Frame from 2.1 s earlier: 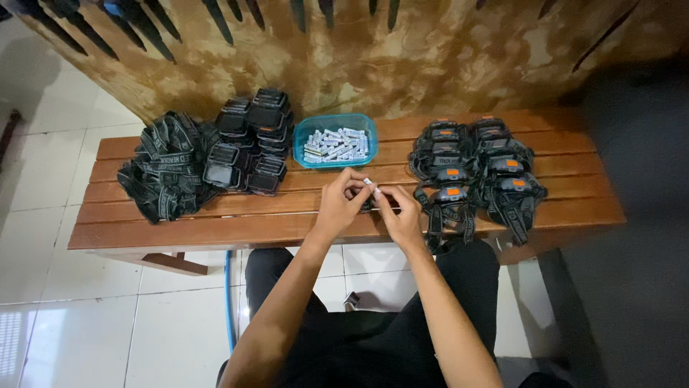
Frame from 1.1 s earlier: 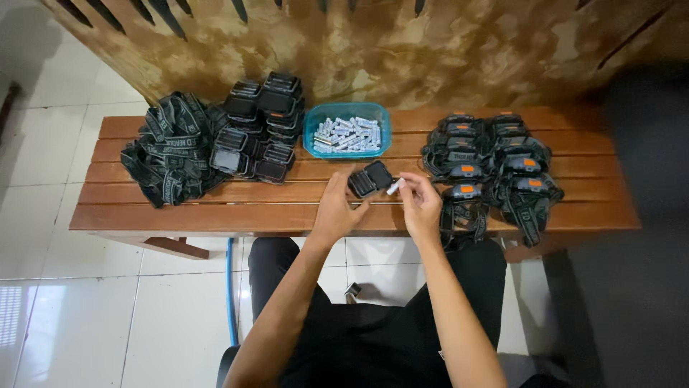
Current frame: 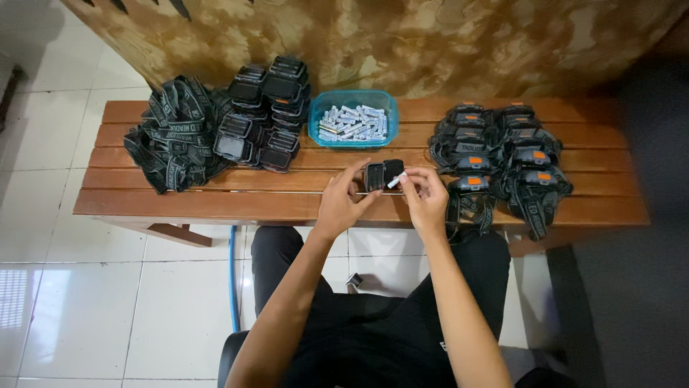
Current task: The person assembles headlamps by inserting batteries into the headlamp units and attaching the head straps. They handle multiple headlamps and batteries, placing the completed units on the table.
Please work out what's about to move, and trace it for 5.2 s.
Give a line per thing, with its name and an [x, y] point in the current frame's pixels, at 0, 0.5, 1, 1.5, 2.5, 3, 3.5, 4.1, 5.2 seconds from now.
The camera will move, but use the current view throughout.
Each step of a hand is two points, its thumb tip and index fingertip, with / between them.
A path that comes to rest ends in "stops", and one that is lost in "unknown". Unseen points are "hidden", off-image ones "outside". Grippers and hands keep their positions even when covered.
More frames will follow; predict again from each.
black and gray headlamp unit with orange button: [383, 175] [387, 181] [387, 181] [387, 180] [389, 181] [389, 180] [389, 184] [381, 180] [354, 170]
white AAA battery: [396, 180] [395, 180] [390, 179] [386, 180] [386, 180] [383, 180] [384, 183] [374, 178] [354, 173]
left hand: [381, 194]/[371, 158] [380, 199]/[376, 165] [381, 201]/[376, 166] [380, 200]/[375, 165] [380, 200]/[374, 171] [377, 200]/[374, 168] [380, 203]/[377, 171] [375, 185]/[369, 169] [342, 167]/[350, 169]
right hand: [402, 178]/[407, 171] [398, 178]/[404, 171] [392, 181]/[396, 170] [387, 183]/[388, 169] [387, 184]/[388, 172] [383, 185]/[399, 162] [379, 188]/[394, 170] [393, 174]/[397, 164] [367, 117]/[365, 116]

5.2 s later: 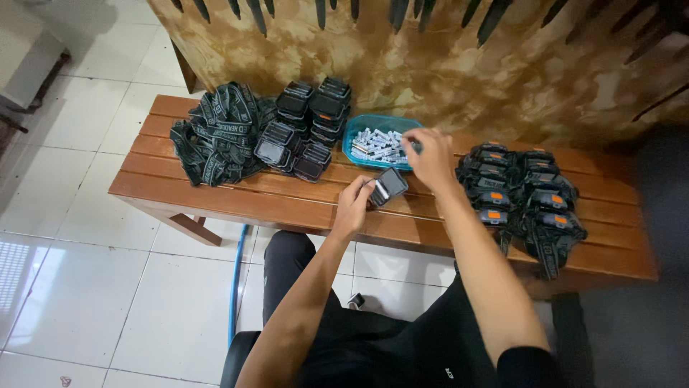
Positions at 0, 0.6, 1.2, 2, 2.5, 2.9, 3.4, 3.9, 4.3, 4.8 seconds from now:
black and gray headlamp unit with orange button: [385, 186] [400, 181] [398, 180] [397, 181] [399, 183] [399, 183] [402, 186] [406, 190] [404, 190] [398, 192]
white AAA battery: [382, 190] [390, 187] [397, 184] [395, 185] [396, 187] [396, 188] [399, 190] [403, 194] [401, 193] [396, 197]
white AAA battery: hidden [402, 188] [394, 187] [393, 189] [395, 191] [395, 192] [397, 194] [401, 199] [400, 198] [396, 201]
left hand: [372, 182]/[378, 186] [390, 193]/[390, 178] [388, 190]/[392, 178] [393, 188]/[394, 179] [397, 192]/[396, 181] [394, 193]/[393, 181] [396, 197]/[393, 181] [392, 187]/[399, 187] [386, 146]/[383, 144] [391, 150]/[387, 149]
right hand: [403, 140]/[400, 139] [409, 192]/[410, 186] [402, 196]/[405, 189] [398, 197]/[409, 180] [400, 199]/[409, 186] [398, 203]/[409, 185] [399, 203]/[409, 188] [413, 189]/[414, 184] [416, 189]/[416, 185] [408, 189]/[415, 182]

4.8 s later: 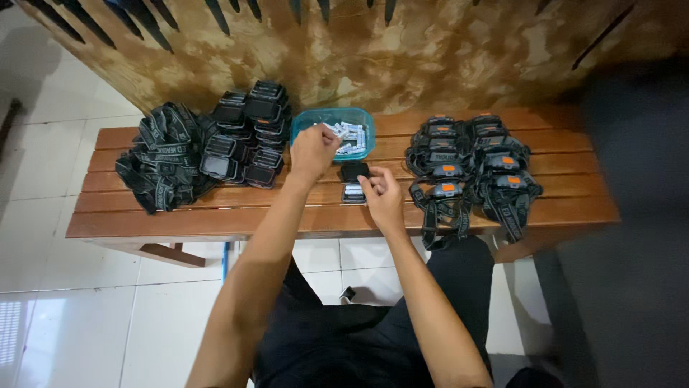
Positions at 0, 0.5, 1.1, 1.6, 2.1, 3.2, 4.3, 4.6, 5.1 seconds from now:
white AAA battery: [332, 130] [356, 178] [362, 174] [369, 180] [358, 183] [341, 185] stops
left hand: [338, 142]/[335, 142] [352, 187]/[351, 188] [347, 184]/[338, 175] [359, 200]/[345, 183] [354, 198]/[342, 173] [337, 190]/[340, 169] [335, 183]/[340, 169] stops
right hand: [362, 178]/[369, 169] [368, 180]/[371, 165] [363, 180]/[364, 170] [371, 179]/[376, 173] [358, 184]/[363, 174] [347, 191]/[337, 187] [359, 187]/[363, 177] stops

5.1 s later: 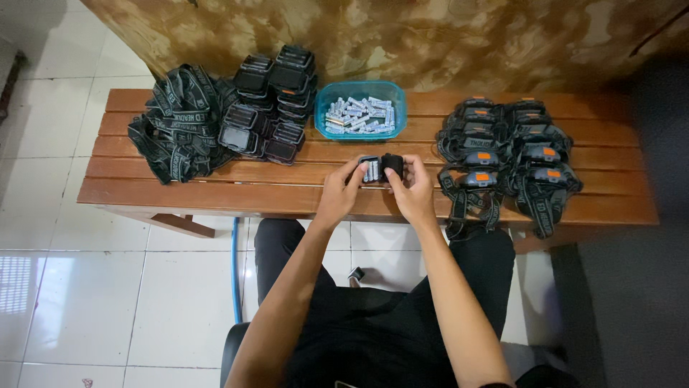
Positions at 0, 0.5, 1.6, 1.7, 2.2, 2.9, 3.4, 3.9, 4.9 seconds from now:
left hand: [365, 164]/[370, 154] [366, 168]/[367, 155] [367, 169]/[361, 152] [367, 170]/[361, 152] [367, 169]/[362, 150] [370, 176]/[365, 149] [366, 170]/[367, 150] [375, 177]/[370, 154] [368, 171]/[367, 161]
right hand: [388, 171]/[395, 163] [385, 171]/[390, 158] [368, 183]/[373, 156] [369, 182]/[372, 157] [370, 182]/[373, 157] [378, 178]/[382, 148] [379, 185]/[385, 156] [368, 187]/[394, 159] [380, 173]/[380, 161]

